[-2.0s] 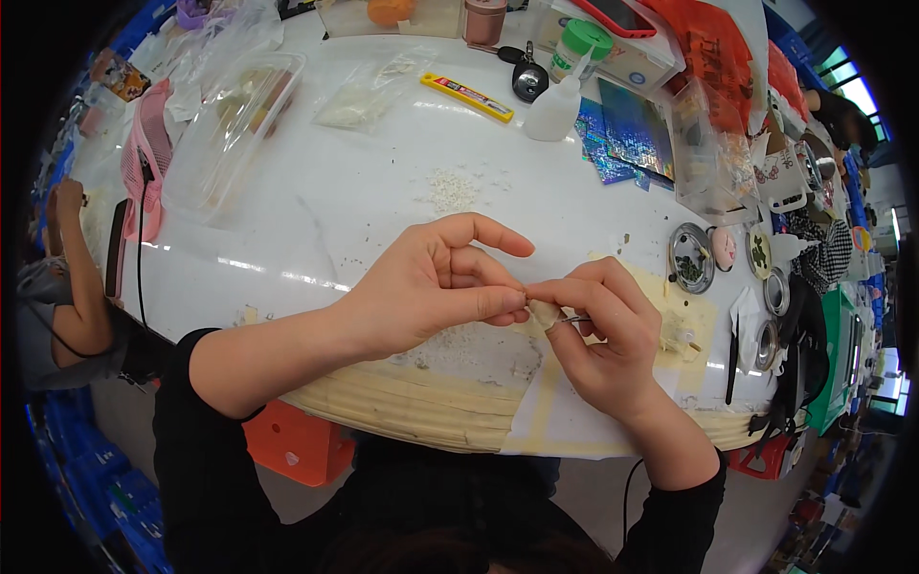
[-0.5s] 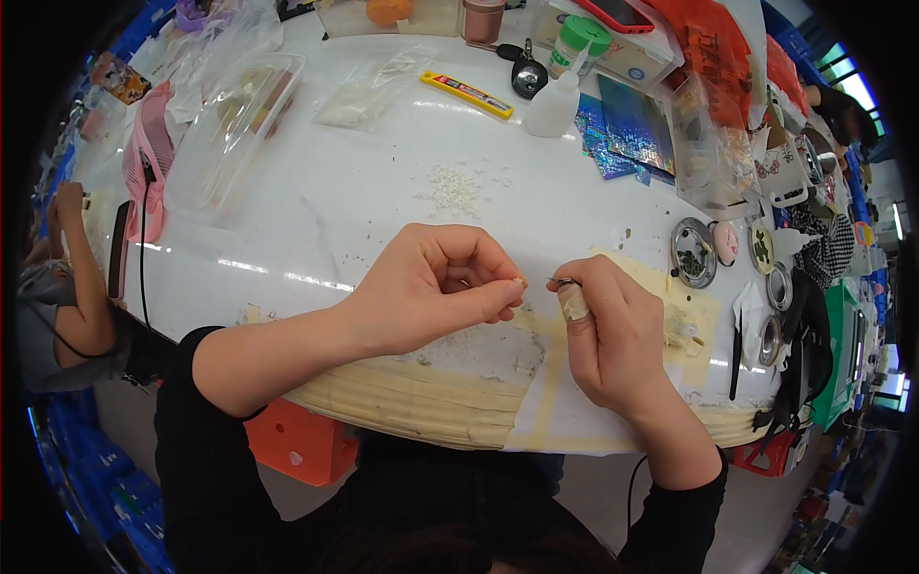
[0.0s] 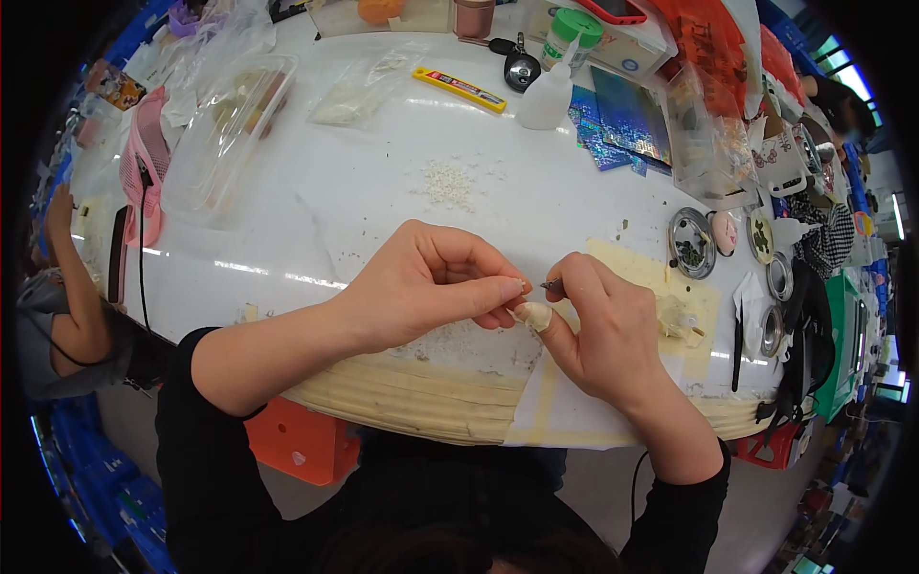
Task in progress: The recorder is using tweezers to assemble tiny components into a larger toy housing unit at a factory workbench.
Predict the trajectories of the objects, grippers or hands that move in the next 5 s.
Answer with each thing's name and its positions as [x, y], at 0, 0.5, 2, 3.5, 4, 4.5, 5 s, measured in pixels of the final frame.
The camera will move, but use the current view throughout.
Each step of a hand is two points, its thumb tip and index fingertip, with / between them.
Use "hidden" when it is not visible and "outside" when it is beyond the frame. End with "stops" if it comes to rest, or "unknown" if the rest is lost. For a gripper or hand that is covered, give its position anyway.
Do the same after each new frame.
silver and black utility knife: [554, 286] [569, 319] [551, 306] [537, 303] [546, 298] stops
left hand: [510, 287]/[519, 291] [508, 288]/[515, 293] [498, 294]/[511, 282] stops
right hand: [523, 308]/[554, 288] [550, 299]/[533, 273] [536, 306]/[545, 284] [520, 310]/[551, 305] [517, 311]/[556, 298] [522, 310]/[552, 304] [519, 308]/[558, 299]

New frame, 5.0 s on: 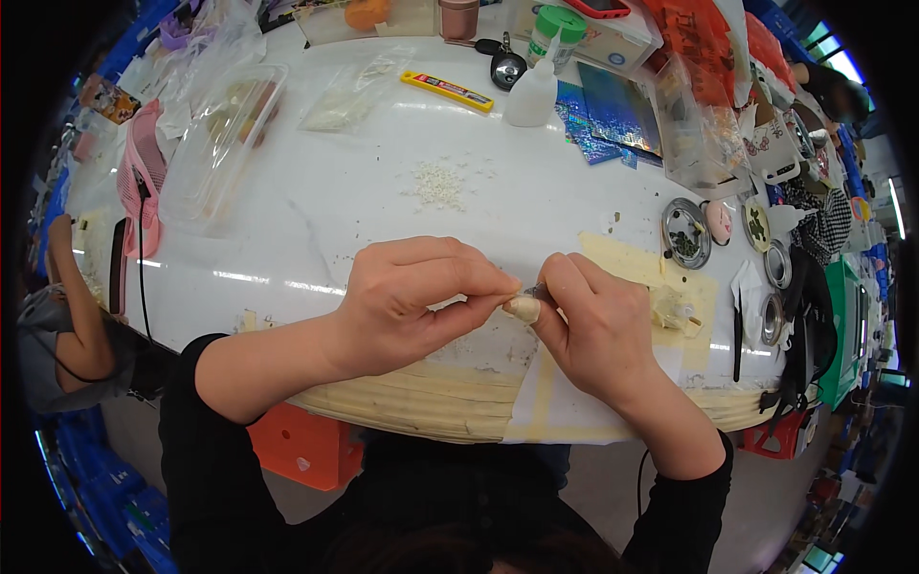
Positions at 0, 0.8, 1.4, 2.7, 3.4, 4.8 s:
silver and black utility knife: [538, 293] [566, 287] [569, 321] [558, 324] [547, 290] [537, 290]
tiny white plastic part: [520, 291] [509, 262] [520, 290] [510, 270] [513, 287] [515, 293]
left hand: [488, 293]/[506, 285] [494, 272]/[499, 270] [501, 289]/[508, 294] [497, 276]/[506, 271] [488, 293]/[501, 281] [487, 296]/[506, 287]
right hand: [513, 304]/[551, 294] [545, 289]/[550, 276] [555, 308]/[515, 265] [546, 314]/[514, 253] [519, 308]/[554, 290] [527, 298]/[553, 296]

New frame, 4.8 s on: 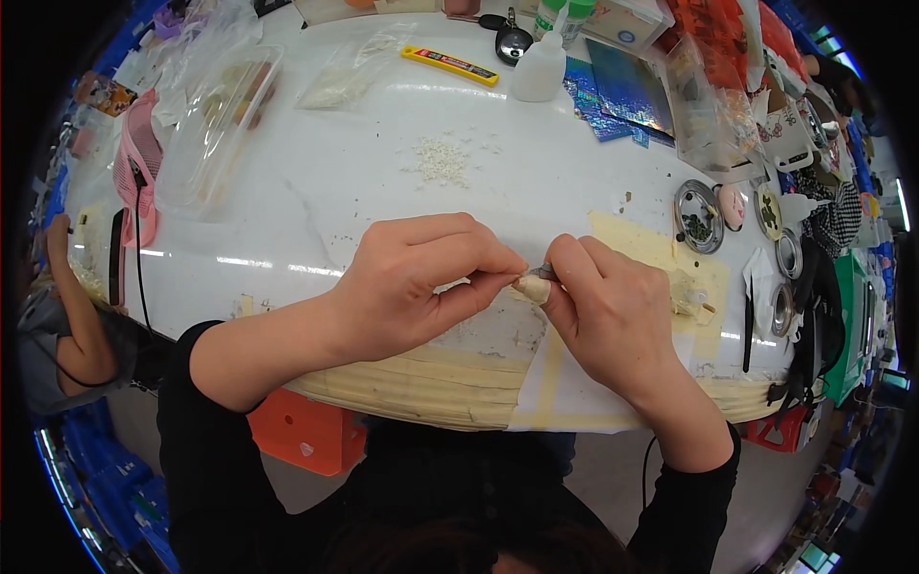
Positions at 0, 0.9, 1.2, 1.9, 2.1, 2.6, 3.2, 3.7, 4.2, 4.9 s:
silver and black utility knife: [544, 271] [561, 277] [564, 308] [518, 254] [522, 259] [514, 268] [513, 273] [504, 291] [594, 357] [604, 365]
tiny white plastic part: [521, 274] [519, 267] [508, 243] [482, 252] [484, 262] [482, 271] [480, 274] [474, 270] [437, 206] [442, 148]
left hand: [492, 277]/[512, 268] [507, 266]/[505, 274] [497, 246]/[496, 254] [454, 259]/[465, 247] [458, 268]/[468, 256] [458, 275]/[466, 266] [455, 277]/[465, 268] [451, 273]/[459, 268] [424, 189]/[420, 218] [429, 143]/[427, 139]
right hand: [534, 279]/[562, 277] [545, 286]/[546, 250] [539, 303]/[535, 253] [490, 269]/[527, 259] [497, 274]/[529, 265] [502, 282]/[528, 273] [497, 286]/[524, 277] [493, 310]/[520, 296] [574, 375]/[554, 334] [704, 309]/[716, 289]

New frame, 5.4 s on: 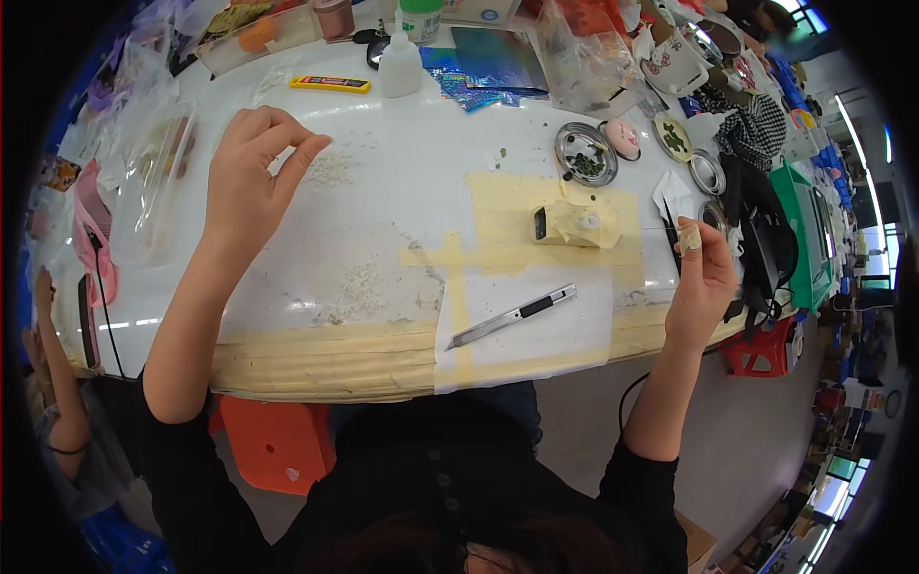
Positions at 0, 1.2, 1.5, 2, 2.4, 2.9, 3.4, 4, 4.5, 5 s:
silver and black utility knife: [515, 316] [515, 316] [515, 316] [515, 316] [515, 316] [515, 316] [493, 325] [494, 336] [496, 312] [437, 234]
left hand: [326, 143]/[303, 150] [708, 228]/[698, 215] [704, 236]/[697, 220] [688, 202]/[681, 179] [456, 391]/[404, 391] [249, 469]/[254, 481] [77, 401]/[80, 408] [247, 473]/[241, 475] [297, 352]/[291, 336] [336, 319]/[329, 309]
right hand: [688, 231]/[684, 224] [719, 208]/[708, 211] [718, 204]/[707, 208] [740, 232]/[739, 221] [638, 252]/[630, 226] [657, 271]/[658, 252] [529, 338]/[504, 321] [530, 334]/[506, 325] [477, 333]/[459, 307] [415, 261]/[410, 239]

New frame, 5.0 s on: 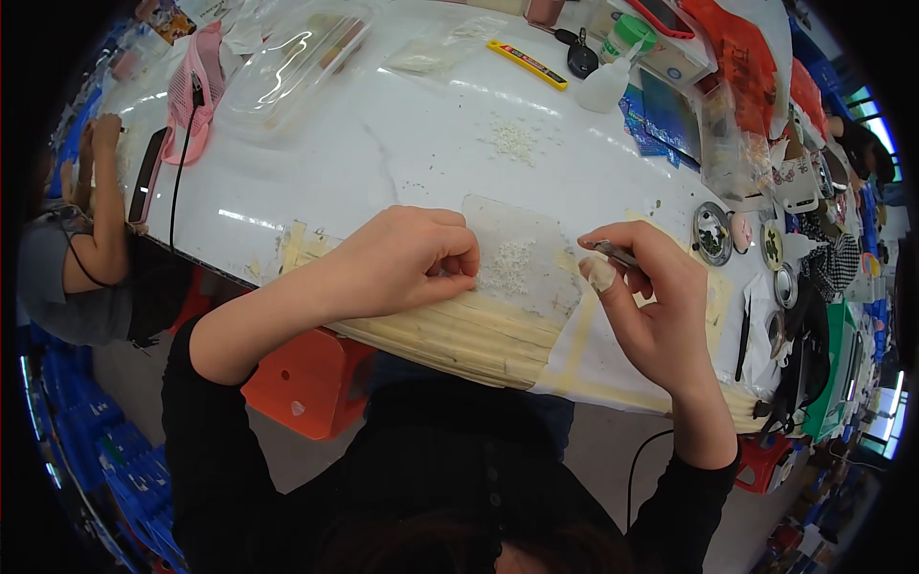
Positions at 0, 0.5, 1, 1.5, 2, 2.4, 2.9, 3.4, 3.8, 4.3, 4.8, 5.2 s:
silver and black utility knife: [617, 254] [621, 195] [630, 194] [606, 232] [614, 239] [608, 241] [611, 239] [607, 222] [604, 223] [593, 207] [582, 231] [577, 226]
tiny white plastic part: hidden hidden [562, 165] [558, 208] [562, 218] [562, 218] [563, 214] [559, 198] [563, 208] [556, 202] [562, 219] [561, 221]
left hand: [464, 284]/[461, 272] [476, 264]/[470, 252] [552, 160]/[564, 157] [548, 208]/[557, 149] [548, 208]/[562, 210] [548, 205]/[553, 222] [547, 210]/[556, 212] [537, 198]/[550, 196] [538, 213]/[555, 202] [534, 210]/[553, 196] [533, 221]/[556, 209] [531, 220]/[560, 208]
right hand: [592, 268]/[597, 248] [587, 195]/[591, 182] [602, 191]/[597, 177] [586, 235]/[569, 199] [583, 241]/[569, 210] [576, 242]/[573, 218] [584, 239]/[575, 211] [570, 223]/[575, 203] [568, 224]/[569, 211] [580, 214]/[580, 200] [548, 239]/[588, 236] [546, 238]/[584, 236]

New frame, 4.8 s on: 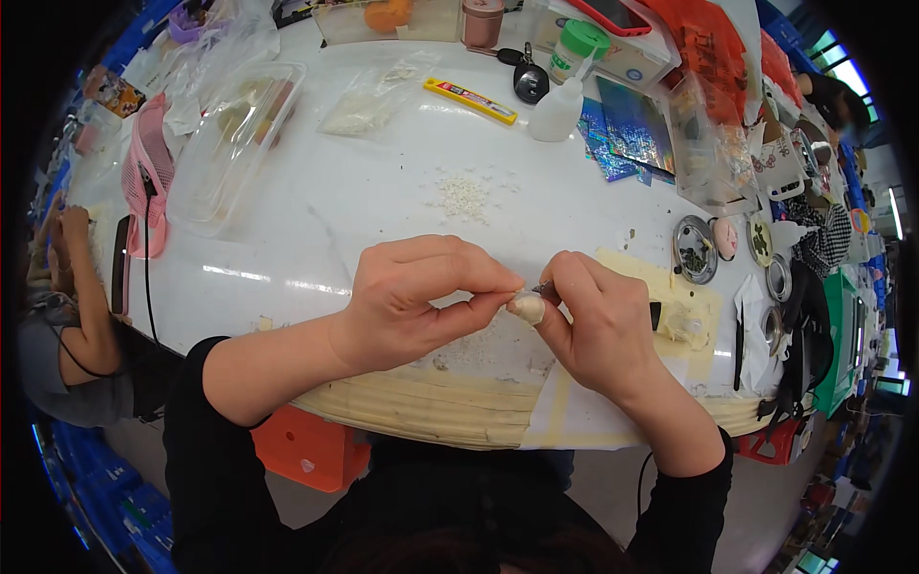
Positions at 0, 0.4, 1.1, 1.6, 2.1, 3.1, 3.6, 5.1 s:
silver and black utility knife: [547, 291] [541, 288] [542, 296] [545, 295] [542, 293] [573, 320] [590, 310] [538, 286]
right hand: [512, 306]/[555, 295] [509, 307]/[550, 297] [515, 309]/[548, 300] [506, 310]/[554, 299] [508, 306]/[552, 297] [552, 300]/[520, 271] [540, 299]/[525, 276] [522, 296]/[556, 291]

